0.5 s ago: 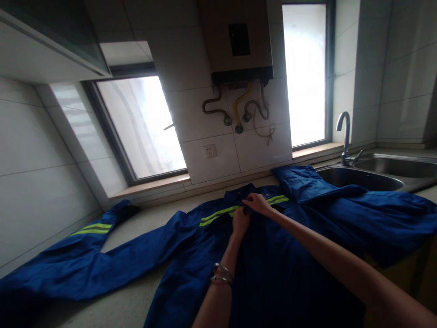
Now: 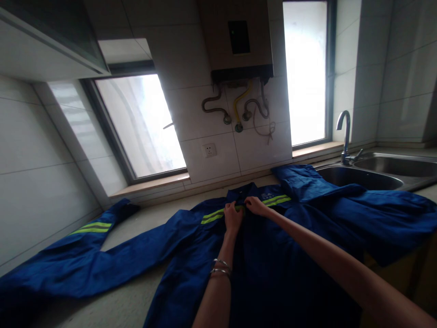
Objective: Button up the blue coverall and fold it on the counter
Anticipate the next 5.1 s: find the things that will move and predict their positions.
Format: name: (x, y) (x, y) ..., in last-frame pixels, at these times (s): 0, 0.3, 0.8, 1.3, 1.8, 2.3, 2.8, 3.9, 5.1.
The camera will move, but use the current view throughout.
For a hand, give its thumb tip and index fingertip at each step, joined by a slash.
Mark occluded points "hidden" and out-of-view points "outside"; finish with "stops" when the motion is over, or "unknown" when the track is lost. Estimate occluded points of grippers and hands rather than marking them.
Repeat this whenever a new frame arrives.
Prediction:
blue coverall jacket with yellow stripes: (254, 255) (254, 255) (253, 256) (254, 255) (256, 259) (255, 264) (257, 268) (265, 271) (259, 254)
left hand: (240, 208)/(238, 203) (241, 208)/(242, 206) (241, 209)/(245, 211) (221, 203)/(218, 199) (245, 216)/(250, 217) (252, 242)/(254, 222) (242, 219)/(244, 216) (273, 251)/(275, 257) unknown
right hand: (248, 205)/(243, 205) (248, 207)/(244, 206) (249, 206)/(247, 211) (257, 196)/(254, 193) outside outside (310, 305)/(325, 303) (281, 261)/(283, 248) (256, 197)/(256, 197)

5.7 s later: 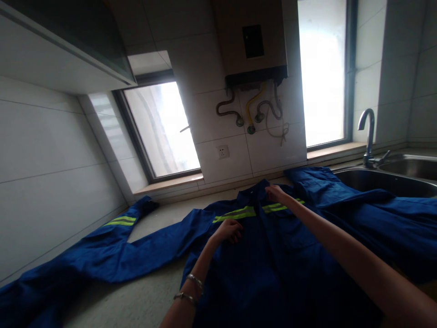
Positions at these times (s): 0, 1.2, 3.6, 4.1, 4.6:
blue coverall jacket with yellow stripes: (270, 255) (280, 251) (252, 243) (236, 254) (220, 265)
left hand: (240, 228)/(243, 230) (252, 196)/(254, 195) unknown
right hand: (265, 190)/(265, 191) (303, 184)/(299, 189) (283, 151)/(281, 150) unknown

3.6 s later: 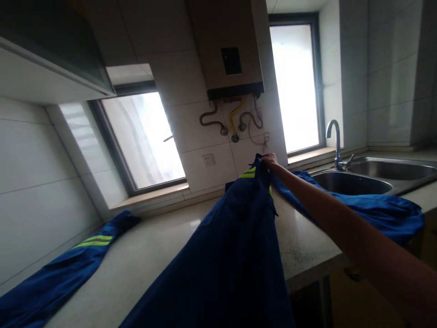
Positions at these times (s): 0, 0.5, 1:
blue coverall jacket with yellow stripes: (229, 251) (214, 263) (198, 276)

